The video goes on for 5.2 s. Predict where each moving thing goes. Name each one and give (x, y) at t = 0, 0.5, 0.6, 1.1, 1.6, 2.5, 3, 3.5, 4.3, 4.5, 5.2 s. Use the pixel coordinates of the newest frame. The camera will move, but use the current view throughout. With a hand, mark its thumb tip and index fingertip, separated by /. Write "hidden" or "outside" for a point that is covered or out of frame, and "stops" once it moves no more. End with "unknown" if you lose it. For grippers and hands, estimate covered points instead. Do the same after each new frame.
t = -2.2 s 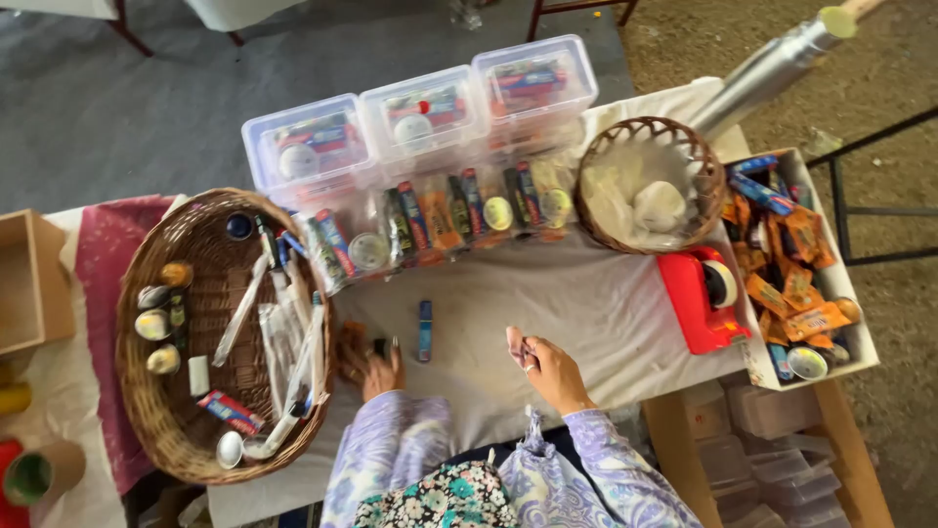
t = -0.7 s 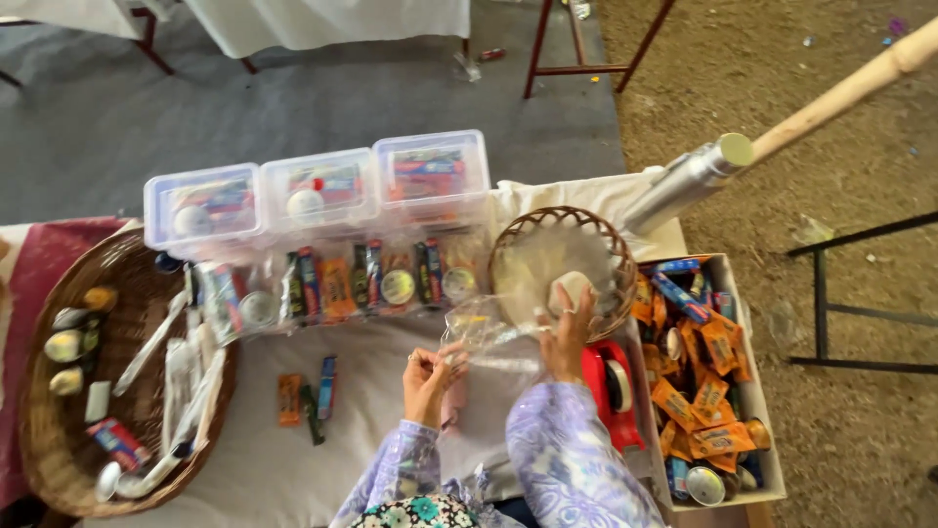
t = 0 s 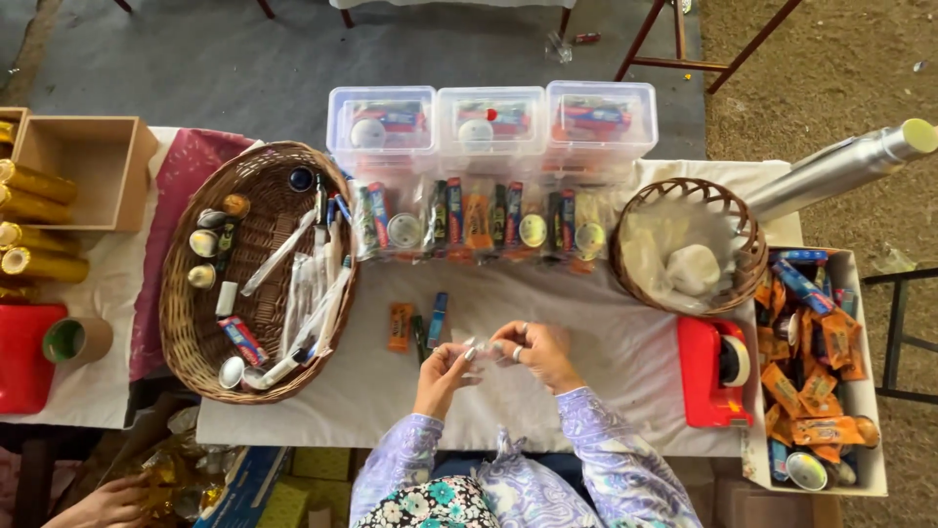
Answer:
clear plastic pouch: (490, 367) (480, 382) (480, 390) (503, 391) (515, 387) (389, 393) (479, 381) (484, 386) (476, 392) stops
small dark green bottle: (419, 337) (419, 337) (419, 337) (419, 337) (419, 337) (436, 350) (538, 331) (528, 343) (486, 358) (488, 356) (471, 393)
left hand: (467, 354)/(467, 347) (449, 353)/(454, 356) (450, 354)/(456, 354) (489, 368)/(486, 365) (480, 364)/(488, 357) (363, 407)/(367, 388) (473, 374)/(480, 367) (482, 380)/(489, 372) (475, 390)/(483, 383) (477, 389)/(492, 387) (459, 361)/(457, 338)
right hand: (498, 343)/(494, 340) (512, 360)/(516, 356) (514, 366)/(520, 362) (525, 355)/(523, 354) (539, 351)/(542, 338) (445, 366)/(455, 333) (535, 355)/(572, 303) (531, 359)/(540, 315) (492, 370)/(494, 329) (496, 368)/(499, 320) (466, 382)/(464, 354)

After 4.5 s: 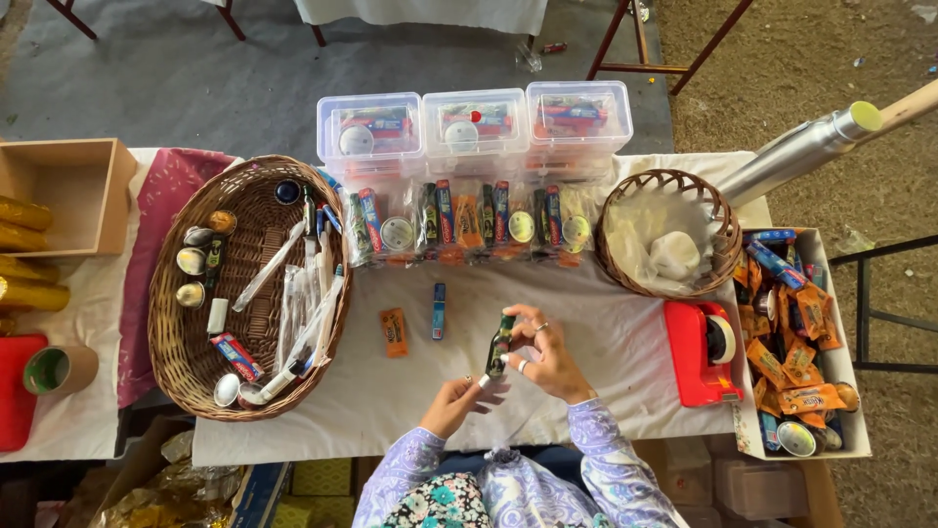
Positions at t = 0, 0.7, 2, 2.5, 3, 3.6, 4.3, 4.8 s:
clear plastic pouch: (491, 392) (491, 391) (493, 369) (530, 358) (518, 376) (510, 396) (403, 424) (478, 375)
small dark green bottle: (498, 349) (480, 389) (476, 367) (507, 362) (499, 373) (484, 402) (398, 443) (461, 381)
blue and red toothpaste box: (438, 311) (438, 311) (571, 318) (613, 321) (558, 346) (503, 378) (407, 428) (478, 374)
orange sachet: (394, 331) (394, 331) (394, 331) (394, 331) (394, 331) (394, 331) (410, 344) (540, 316)
left hand: (485, 386)/(498, 384) (465, 360)/(461, 339) (491, 354)/(495, 339) (524, 370)/(535, 350) (518, 378)/(528, 362) (509, 381)/(514, 375) (392, 405)/(393, 389) (481, 365)/(485, 344)
right hand: (506, 361)/(507, 314) (477, 378)/(473, 351) (588, 333)/(589, 312) (650, 314)/(632, 307) (571, 354)/(576, 334) (510, 356)/(513, 346) (416, 365)/(412, 357) (552, 317)/(555, 307)

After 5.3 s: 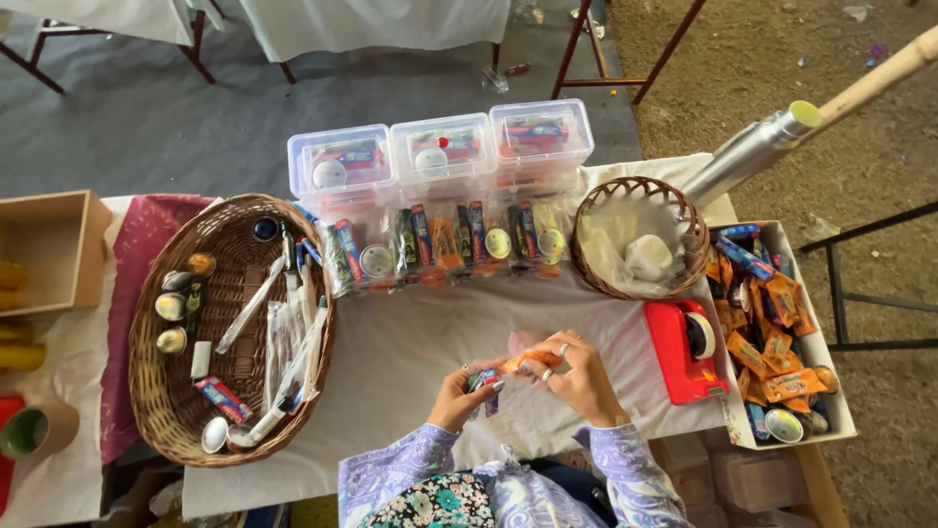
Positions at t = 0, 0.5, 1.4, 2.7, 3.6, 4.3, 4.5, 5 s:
clear plastic pouch: (495, 389) (478, 398) (486, 392) (492, 384) (470, 382) stops
small dark green bottle: (475, 386) (461, 400) (465, 399) (462, 384) (447, 384) stops
blue and red toothpaste box: (488, 389) (472, 397) (480, 391) (480, 385) (462, 381) (460, 376) (463, 378) (464, 383)
orange sachet: (531, 359) (505, 369) (504, 394) (501, 385) (486, 380) (482, 377) (483, 376) (483, 384)
left hand: (499, 386)/(503, 365) (480, 396)/(486, 372) (477, 390)/(480, 358) (477, 389)/(475, 370) (441, 377)/(444, 374) (437, 372)/(436, 368) (439, 371)/(438, 360) (449, 383)/(447, 374)
right hand: (531, 360)/(533, 348) (498, 371)/(500, 359) (498, 391)/(499, 384) (510, 368)/(507, 352) (496, 369)/(491, 365) (499, 358)/(496, 352) (502, 360)/(495, 352) (495, 367)/(491, 363)

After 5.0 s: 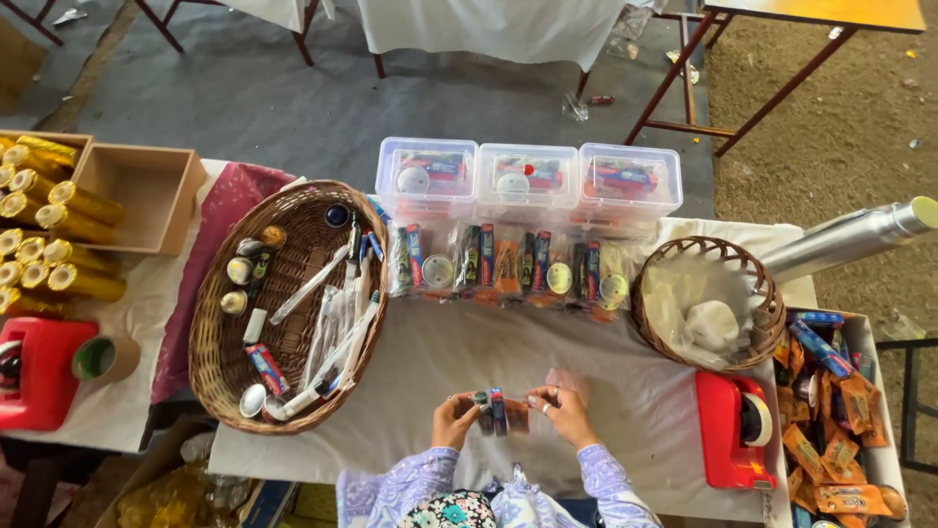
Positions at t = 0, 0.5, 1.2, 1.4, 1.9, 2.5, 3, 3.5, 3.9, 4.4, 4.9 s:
clear plastic pouch: (507, 411) (464, 302) (431, 244) stops
small dark green bottle: (484, 411) (438, 309) (407, 244) stops
blue and red toothpaste box: (498, 411) (454, 306) (422, 243) stops
orange sachet: (517, 415) (473, 309) (445, 249) stops
blue and red toothpaste box: (821, 351) (821, 351) (821, 351) (821, 351) (821, 351) (789, 312) (631, 417) (654, 420) (645, 424) (562, 423) (484, 350)
small dark green bottle: hidden hidden hidden hidden hidden hidden (804, 356) (816, 357) (669, 428) (590, 441) hidden
orange sachet: hidden hidden hidden hidden hidden hidden hidden hidden (840, 364) (583, 408) (493, 343)
left hand: (481, 405)/(480, 395) (434, 292)/(432, 286) (379, 279)/(377, 273) (406, 326)/(393, 316) (521, 406)/(524, 408) (623, 423)/(623, 422) (656, 401)/(650, 402) (686, 413)/(687, 395) (671, 413)/(668, 403) (577, 407)/(586, 390) (500, 354)/(479, 346)
right hand: (531, 398)/(527, 394) (496, 285)/(498, 276) (495, 257)/(501, 259) (541, 354)/(547, 353) (699, 419)/(705, 422) (802, 334)/(817, 326) (804, 356)/(809, 349) (818, 365)/(818, 372) (832, 378)/(870, 367) (626, 410)/(628, 387) (572, 408)/(570, 390)

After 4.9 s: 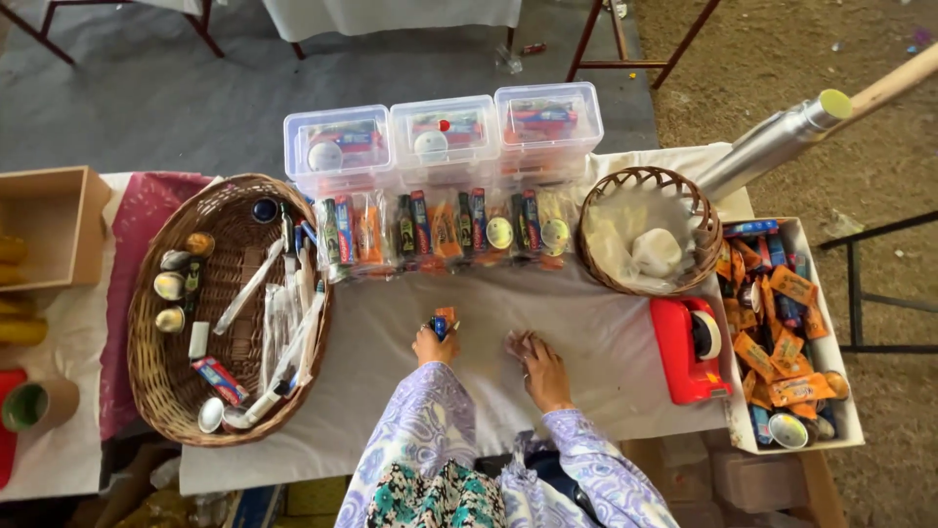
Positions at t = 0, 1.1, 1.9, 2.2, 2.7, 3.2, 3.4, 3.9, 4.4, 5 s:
pink cloth: (520, 345) (447, 316) (479, 293) (476, 347) (490, 316) (495, 312) (485, 349) (504, 344) (523, 358) (507, 312)
blue and red toothpaste box: (438, 326) hidden (490, 340) (460, 310) (473, 317) (488, 336) (470, 324) (475, 320) (510, 355) (465, 344)
left hand: (454, 327)/(432, 323) (442, 324)/(455, 299) (481, 344)/(476, 313) (463, 333)/(458, 301) (475, 345)/(492, 327) (501, 347)/(483, 322) (470, 328)/(465, 324) (481, 328)/(484, 324) (509, 358)/(506, 376) (497, 348)/(510, 345)
right hand: (527, 368)/(522, 351) (468, 351)/(459, 313) (497, 319)/(488, 286) (485, 362)/(472, 328) (498, 334)/(488, 313) (501, 325)/(491, 302) (490, 358)/(486, 327) (500, 366)/(494, 348) (527, 332)/(517, 326) (509, 323)/(512, 295)

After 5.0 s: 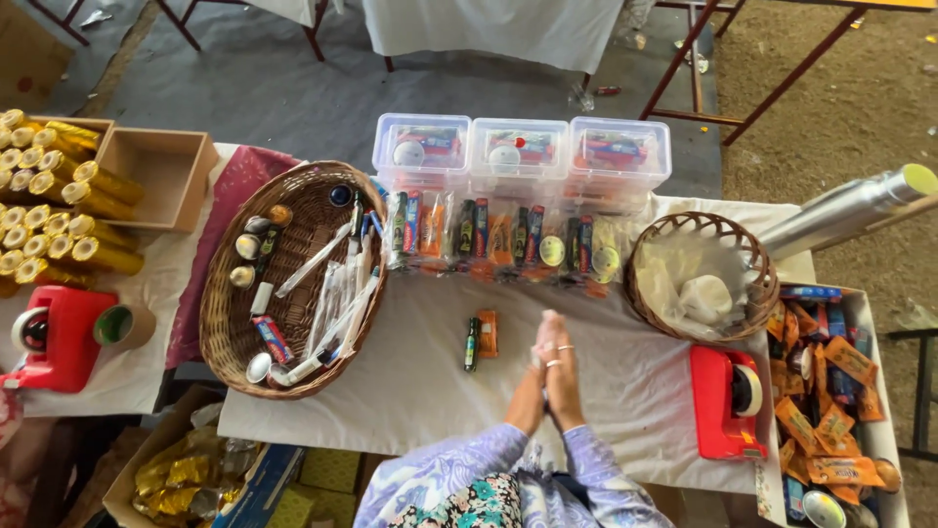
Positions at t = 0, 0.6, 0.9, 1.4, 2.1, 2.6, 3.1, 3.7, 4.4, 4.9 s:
pink cloth: (551, 329) (521, 388) (528, 386) (529, 365) (536, 343) (534, 339) (542, 349) (560, 339) (523, 348) (503, 391)
blue and red toothpaste box: (501, 355) (470, 345) (437, 325) stops
small dark green bottle: (472, 343) (472, 343) (472, 343) (528, 362) (541, 357) (547, 345) (523, 343) (514, 342) (522, 373) (437, 356)
left hand: (532, 365)/(544, 365) (476, 351)/(477, 355) (451, 341)/(421, 327) (524, 384)/(518, 378) (545, 383)/(537, 381) (529, 357)/(542, 371) (518, 338)/(529, 344) (510, 340)/(524, 357) (526, 375)/(529, 392) (451, 363)/(434, 368)
right hand: (551, 340)/(558, 314) (524, 392)/(519, 381) (531, 390)/(526, 379) (534, 360)/(526, 359) (564, 329)/(532, 333) (564, 338)/(536, 327) (533, 362)/(535, 358) (566, 354)/(554, 354) (537, 349)/(523, 339) (508, 396)/(503, 405)

